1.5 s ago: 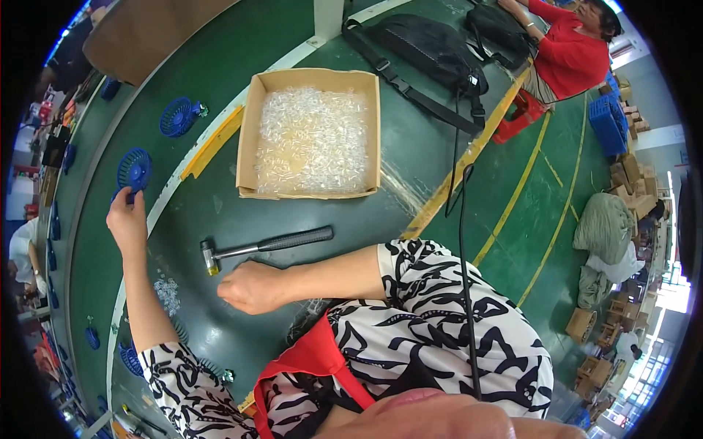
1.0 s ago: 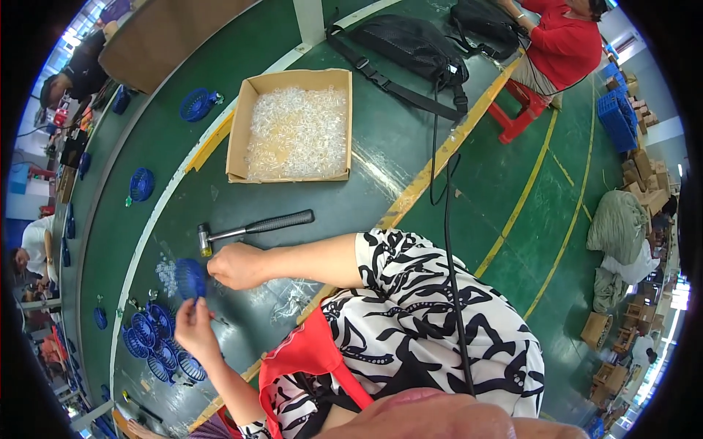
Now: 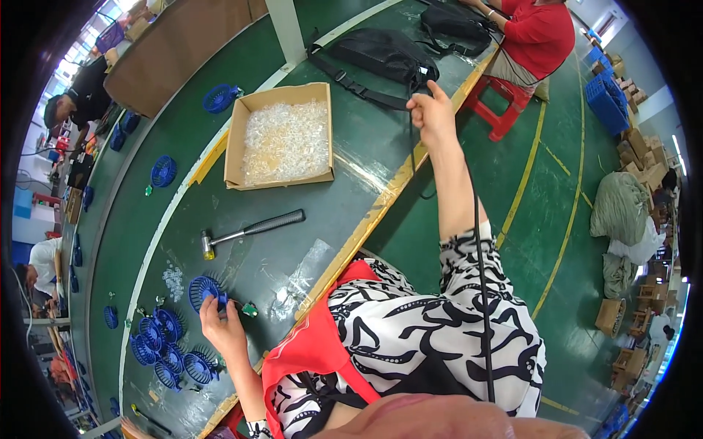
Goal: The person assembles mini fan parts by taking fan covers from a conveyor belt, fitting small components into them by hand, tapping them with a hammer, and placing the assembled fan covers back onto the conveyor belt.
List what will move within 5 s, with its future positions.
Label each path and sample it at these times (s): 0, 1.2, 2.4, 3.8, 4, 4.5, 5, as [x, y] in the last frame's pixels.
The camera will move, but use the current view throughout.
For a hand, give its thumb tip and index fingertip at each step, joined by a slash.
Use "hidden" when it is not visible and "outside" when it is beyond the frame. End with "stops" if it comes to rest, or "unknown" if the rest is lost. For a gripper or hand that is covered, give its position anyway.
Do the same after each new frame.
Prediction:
hammer with yellow tip and black grip: [250, 229] [250, 229] [250, 229] [247, 261] [224, 232] [244, 228] [251, 220]
blue fan cover: [205, 294] [199, 278] [224, 305] [231, 293] [231, 295] [234, 296] [234, 305]
left hand: [227, 304]/[215, 298] [231, 291]/[216, 288] [222, 298]/[216, 293] [258, 287]/[206, 290] [257, 288]/[204, 292] [239, 292]/[208, 291] [189, 284]/[186, 284]
right hand: [413, 98]/[427, 83] [242, 293]/[235, 281] [227, 292]/[222, 291] [242, 264]/[228, 258] [225, 252]/[214, 246] [236, 244]/[225, 237] [235, 275]/[229, 270]

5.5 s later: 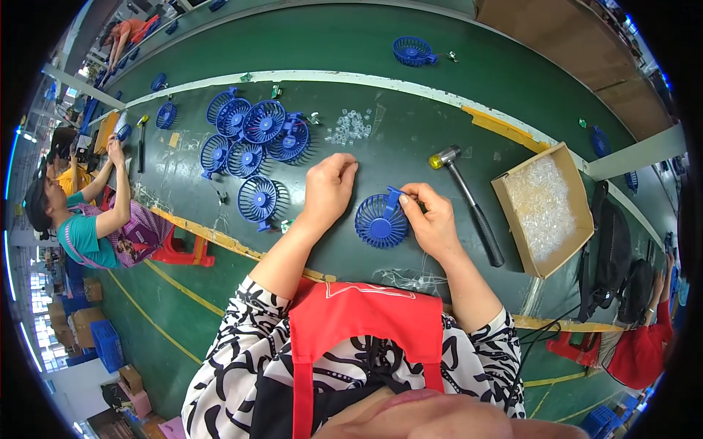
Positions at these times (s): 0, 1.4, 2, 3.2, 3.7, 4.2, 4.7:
blue fan cover: [381, 222] [401, 227] [402, 223] [466, 76] stops
blue fan cover: [412, 50] [412, 50] [412, 50] [524, 95] [421, 105] [375, 203] [373, 194]
left hand: [354, 166]/[353, 163] [384, 191]/[390, 183] [394, 191]/[399, 187] [514, 110]/[503, 92] [400, 134]/[399, 114] [352, 222]/[359, 218] [371, 222]/[375, 217]
right hand: [403, 199]/[402, 195] [410, 195]/[406, 192] [408, 194]/[405, 193] [392, 186]/[394, 183] [401, 167]/[402, 169] [401, 171]/[400, 173] [404, 219]/[403, 211]

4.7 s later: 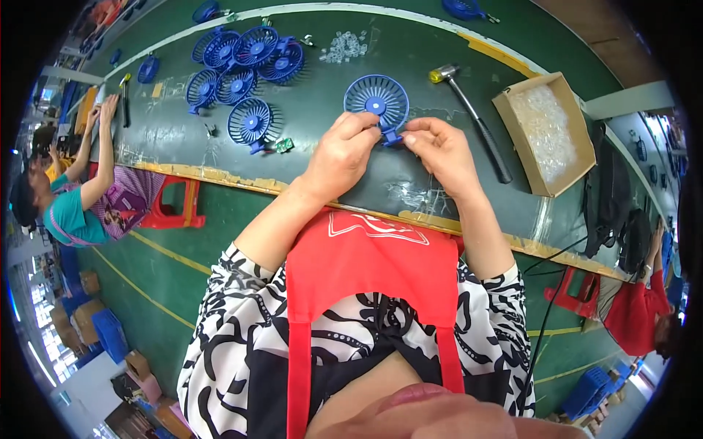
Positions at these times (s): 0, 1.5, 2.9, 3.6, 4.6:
hammer with yellow tip and black grip: [476, 121] [476, 121] [461, 131] [431, 145] [459, 123]
blue fan cover: [376, 104] [385, 105] [375, 125] [374, 125] [383, 136]
left hand: [373, 138]/[378, 131] [367, 119]/[370, 104] [391, 153]/[367, 93] [391, 160]/[362, 99] [347, 67]/[348, 60]
right hand: [408, 135]/[405, 129] [390, 126]/[389, 121] [456, 133]/[465, 121] [428, 146]/[426, 122] [405, 119]/[400, 120]

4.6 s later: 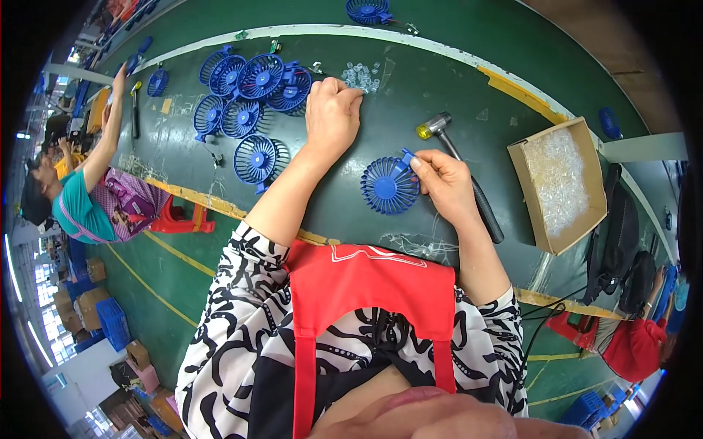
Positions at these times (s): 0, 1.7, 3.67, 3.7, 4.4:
blue fan cover: [389, 184] [415, 190] [539, 65] stops
blue fan cover: [367, 10] hidden [359, 113] [356, 127] [404, 160]
left hand: [358, 99]/[359, 91] [403, 154]/[407, 148] [368, 148]/[371, 125] [368, 168]/[371, 145] [399, 208]/[406, 191]
right hand: [413, 162]/[408, 161] [419, 156]/[410, 156] [419, 113]/[411, 117] [411, 116]/[404, 122] [409, 222]/[407, 219]

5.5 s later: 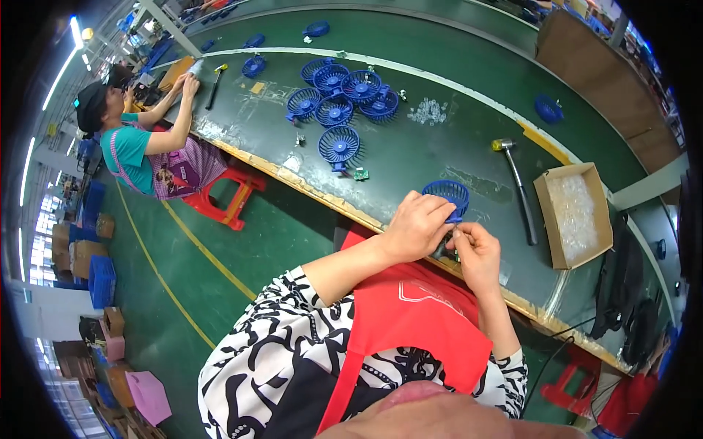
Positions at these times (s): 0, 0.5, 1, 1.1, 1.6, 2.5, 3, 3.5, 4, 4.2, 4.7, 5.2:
hammer with yellow tip and black grip: [520, 189] [520, 189] [520, 189] [520, 189] [517, 193] [506, 237] [506, 234] [526, 229] stops
blue fan cover: [445, 201] [446, 241] [496, 250] [503, 257] [503, 222] [495, 206] [485, 201] [482, 216] [485, 215] [486, 215] [489, 232] [486, 232]
left hand: [447, 225]/[452, 206] [461, 222]/[462, 222] [446, 212]/[447, 216] [447, 215]/[448, 219] [470, 178]/[462, 182] [467, 240]/[460, 179] [469, 240]/[463, 180] [466, 217]/[464, 183] [426, 124]/[421, 120] [433, 138]/[431, 134] [457, 204]/[461, 201] [457, 210]/[461, 206]
right hand: [456, 233]/[453, 231] [473, 234]/[472, 230] [466, 235]/[467, 235] [465, 233]/[466, 236] [496, 189]/[503, 182] [503, 239]/[511, 224] [506, 237]/[512, 223] [489, 211]/[482, 211] unknown

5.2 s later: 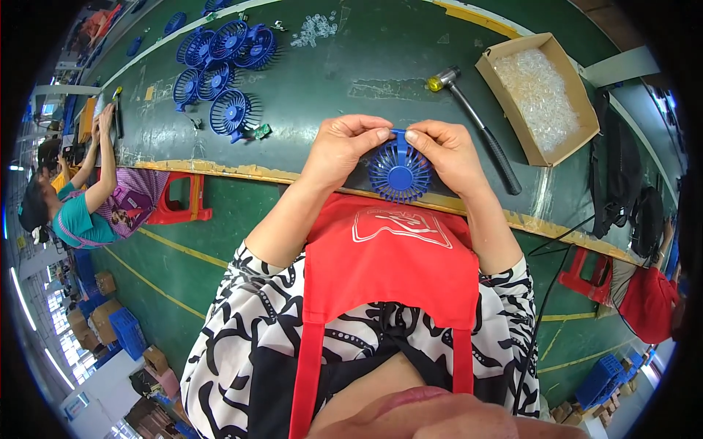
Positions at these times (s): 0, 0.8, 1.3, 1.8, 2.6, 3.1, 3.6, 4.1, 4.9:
blue fan cover: [399, 171] outside outside outside outside hidden hidden hidden hidden
blue fan cover: [216, 4] [216, 4] [216, 4] outside [342, 144] [358, 121] [356, 113] [365, 101] [374, 98]
left hand: [385, 132]/[389, 124] [377, 15]/[363, 15] outside outside [370, 113]/[371, 101] [370, 157]/[371, 131] [374, 145]/[371, 117] [379, 135]/[376, 105] [383, 126]/[386, 108]
right hand: [407, 135]/[401, 137] [403, 95]/[400, 96] [407, 103]/[401, 100] [408, 101]/[402, 99] [428, 82]/[420, 80] [405, 134]/[403, 128] [390, 143]/[390, 144] [389, 137]/[386, 138] [401, 139]/[400, 134]

